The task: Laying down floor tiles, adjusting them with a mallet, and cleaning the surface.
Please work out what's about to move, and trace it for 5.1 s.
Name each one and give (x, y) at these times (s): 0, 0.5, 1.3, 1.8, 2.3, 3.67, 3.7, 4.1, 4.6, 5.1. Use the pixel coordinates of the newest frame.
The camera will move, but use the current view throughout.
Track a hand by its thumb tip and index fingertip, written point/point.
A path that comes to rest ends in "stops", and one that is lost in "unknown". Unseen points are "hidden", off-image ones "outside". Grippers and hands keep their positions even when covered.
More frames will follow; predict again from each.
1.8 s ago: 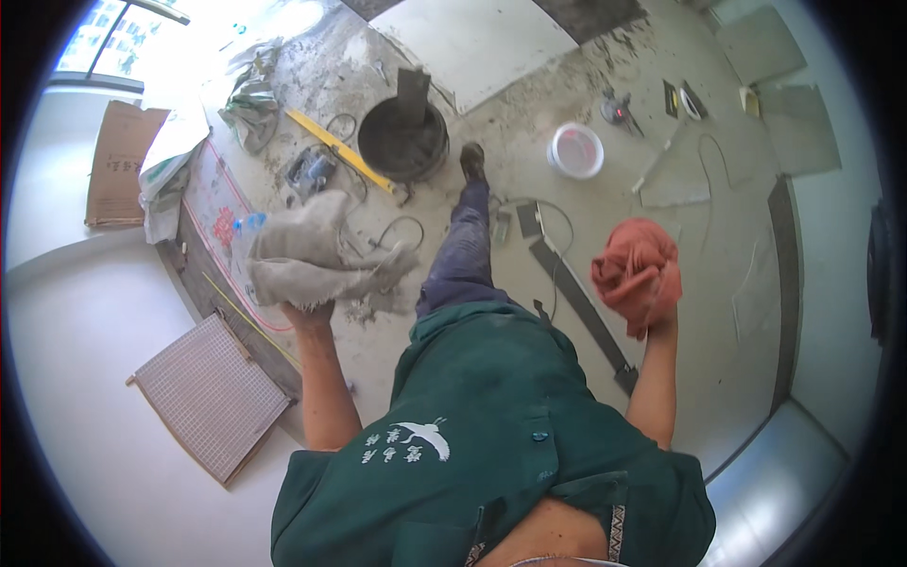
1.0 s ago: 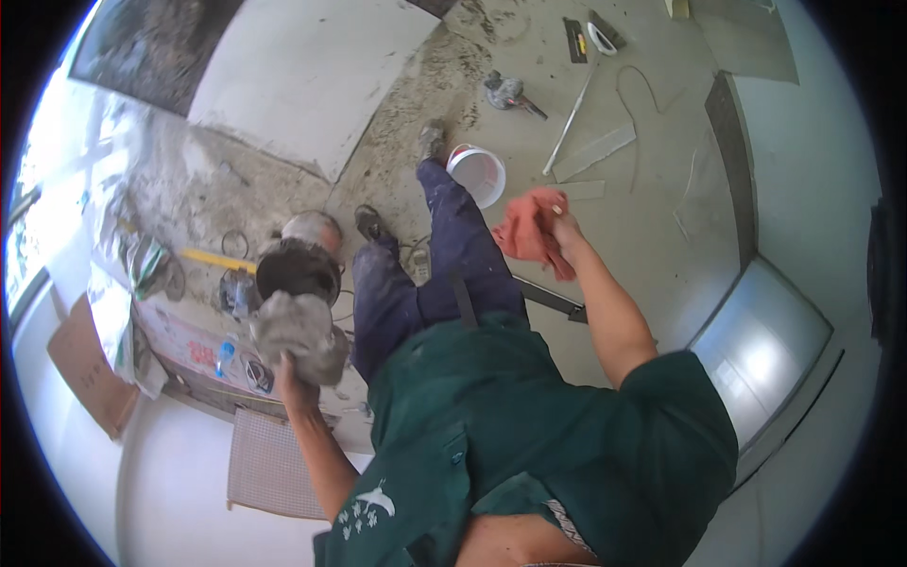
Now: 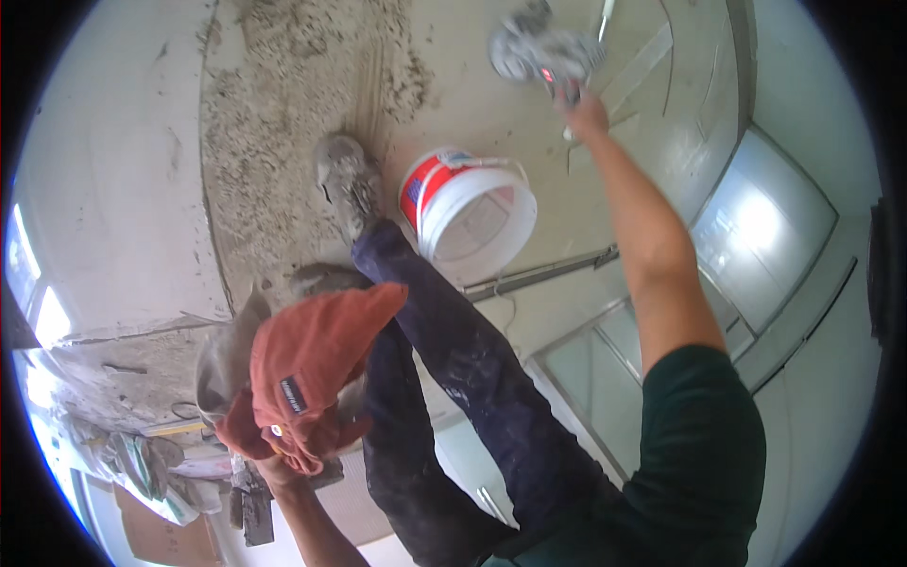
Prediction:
gray cleaning rag: (230, 366) (230, 378) (405, 27) outside hidden hidden hidden hidden outside hidden
red cloth: (309, 371) (331, 339) (533, 22) (465, 48) stops
gray suction tile vibrator: (546, 54) (566, 93) (566, 93) (566, 93) (566, 93) (566, 93) (566, 93) (566, 93) hidden hidden
small white and red plastic bucket: (468, 213) (563, 224) (535, 236) stops
left hand: (275, 435)/(252, 389) (317, 439)/(298, 402) (391, 15)/(396, 17) unknown
right hand: (550, 92)/(570, 82) (505, 252)/(501, 217) outside outside unknown

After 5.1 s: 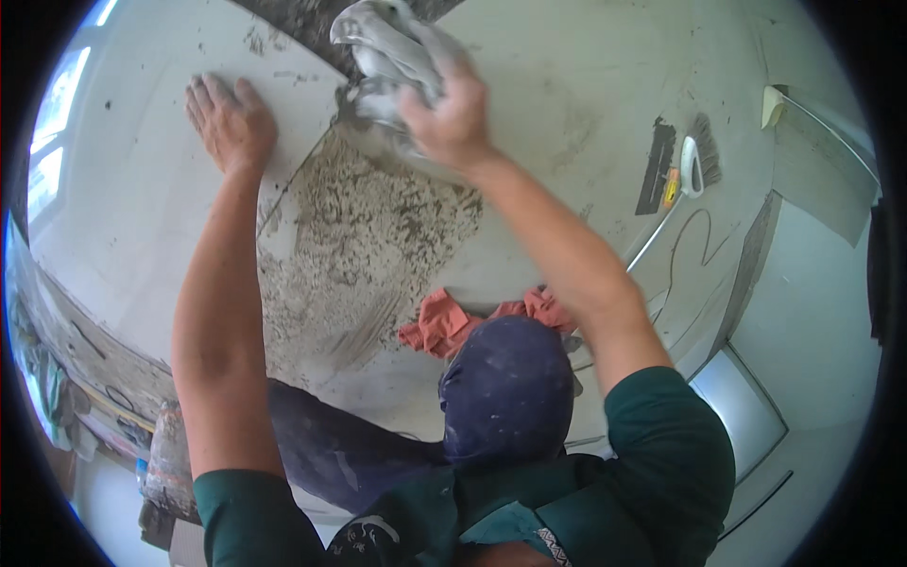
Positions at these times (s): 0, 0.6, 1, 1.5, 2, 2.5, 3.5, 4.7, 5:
gray cleaning rag: (385, 68) (363, 95) (382, 215) (329, 126) (399, 227) (392, 223) (334, 353) (227, 320) (223, 341)
left hand: (243, 80)/(204, 73) (248, 76)/(208, 68) (245, 69)/(208, 62) (484, 339)/(475, 304) (363, 431)/(365, 403) (476, 356)/(479, 322) (355, 429)/(362, 427) (294, 426)/(298, 417) (304, 431)/(306, 421)
right hand: (406, 87)/(416, 32) (390, 108)/(360, 86) (386, 225)/(363, 214) (311, 146)/(300, 122) (394, 209)/(396, 180) (402, 246)/(387, 208) (357, 360)/(342, 374) (233, 317)/(213, 312) (235, 349)/(227, 342)

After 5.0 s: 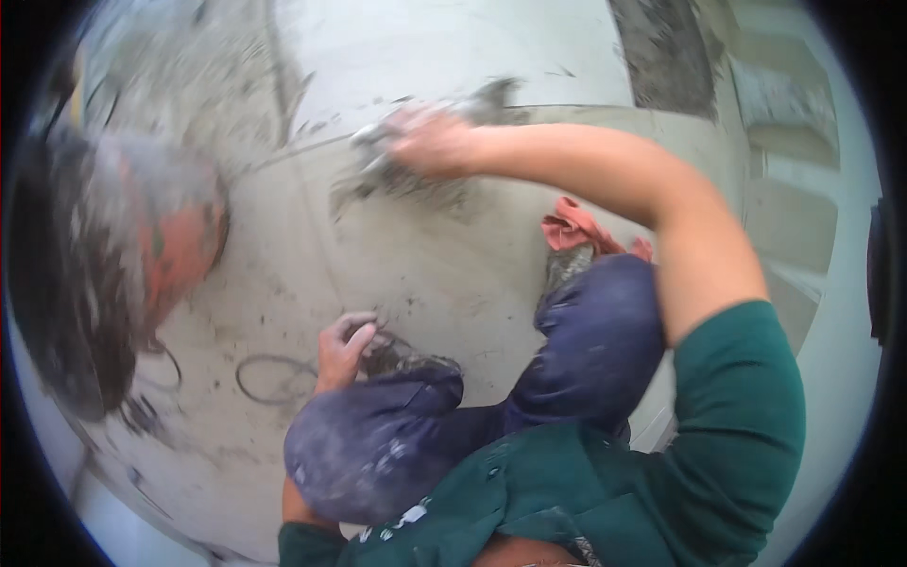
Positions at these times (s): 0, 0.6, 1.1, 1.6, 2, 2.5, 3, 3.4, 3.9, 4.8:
gray cleaning rag: (411, 136) (552, 116) (557, 84) (406, 167) (360, 209) (483, 126) (570, 132) (598, 134) (590, 119) (275, 83)
left hand: (369, 327)/(372, 318) (331, 316)/(319, 300) (589, 247)/(575, 207) (484, 263)/(477, 255) (516, 294)/(511, 286) (525, 284)/(521, 276) (537, 249)/(538, 238) (529, 237)/(527, 222) (502, 94)/(491, 57) (362, 215)/(351, 171)
right hand: (417, 153)/(405, 144) (566, 122)/(551, 106) (559, 99)/(552, 76) (415, 163)/(406, 118) (389, 237)/(360, 229) (495, 148)/(480, 123) (575, 153)/(567, 132) (601, 141)/(600, 121) (591, 147)/(586, 132) (289, 95)/(260, 99)

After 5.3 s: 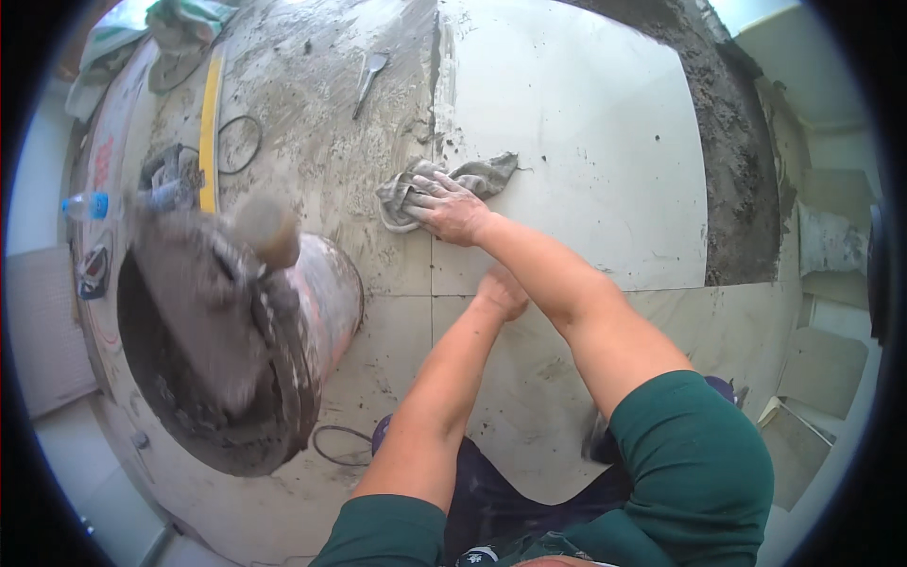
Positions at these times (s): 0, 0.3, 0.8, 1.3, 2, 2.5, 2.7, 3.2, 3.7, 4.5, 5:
gray cleaning rag: (432, 190) (433, 101) (433, 12) outside (545, 61) outside outside outside outside (548, 117) (695, 88)
small metal scraper: (368, 79) (368, 79) (368, 79) (368, 79) (368, 79) (368, 79) (368, 79) (368, 79) (368, 79) (417, 332) hidden
left hand: (532, 290)/(539, 257) (487, 177)/(472, 151) (480, 163)/(452, 144) (477, 176)/(451, 153) (461, 167)/(437, 144) (480, 177)/(453, 153) (478, 181)/(451, 158) (489, 180)/(461, 156) (466, 145)/(438, 127) (427, 363)/(414, 362) (429, 263)/(395, 254)
right hand: (425, 221)/(408, 206) (424, 118)/(413, 106) (418, 24)/(412, 11) outside (548, 77)/(533, 67) (470, 2)/outside outside outside (543, 6)/outside (559, 91)/(551, 90) (698, 68)/(696, 68)

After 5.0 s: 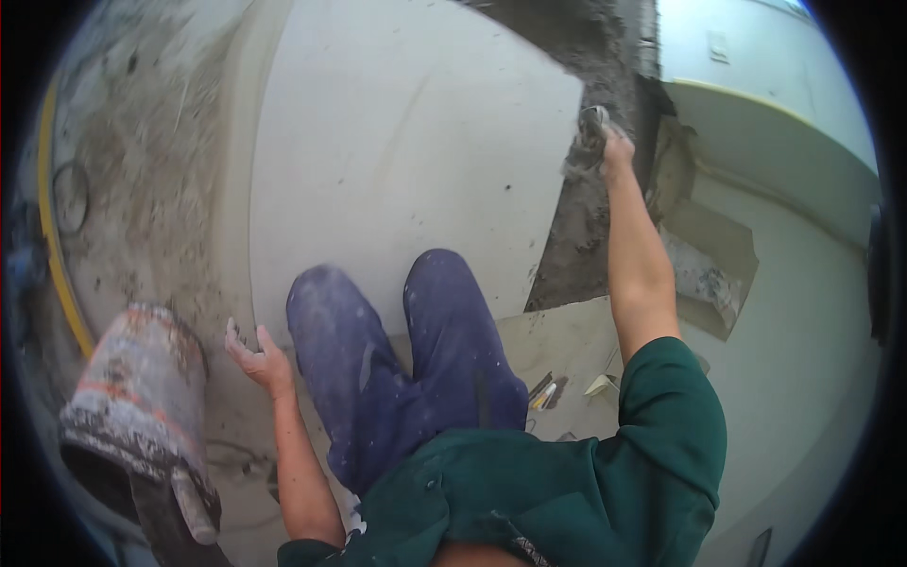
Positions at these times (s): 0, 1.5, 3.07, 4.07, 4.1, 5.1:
gray cleaning rag: (588, 139) (648, 236) (522, 110) outside outside (575, 95)
left hand: (260, 323)/(230, 315) (499, 252)/(491, 224) (275, 115)/(250, 97) (307, 37)/(282, 21) (304, 36)/(280, 20) (298, 32)/(276, 13)
right hand: (603, 123)/(602, 119) (674, 277)/(673, 265) (523, 123)/(529, 115) (368, 2)/outside outside (577, 112)/(579, 100)

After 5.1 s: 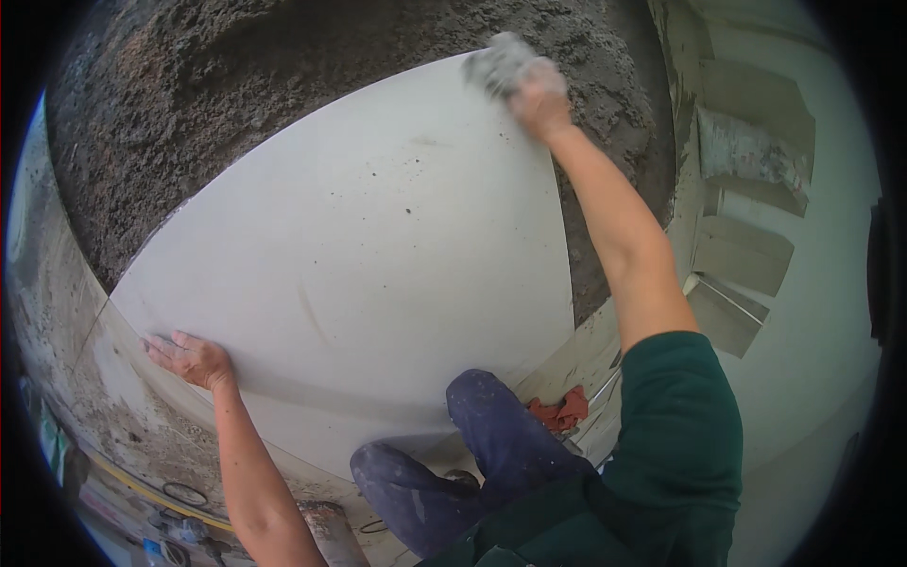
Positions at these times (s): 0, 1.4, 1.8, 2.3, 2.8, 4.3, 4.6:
gray cleaning rag: (502, 68) (231, 395) (314, 487) (136, 400) (264, 488) (154, 445) (163, 473)
left hand: (173, 332)/(146, 335) (226, 388)/(184, 371) (310, 488)/(314, 509) (131, 344)/(110, 382) (254, 485)/(262, 507) (192, 496)/(191, 511) (185, 505)/(186, 520)
right hand: (518, 91)/(512, 71) (237, 359)/(224, 334) (255, 339)/(220, 315) (264, 342)/(224, 305) (267, 325)/(227, 295) (189, 444)/(142, 443) (185, 465)/(176, 480)

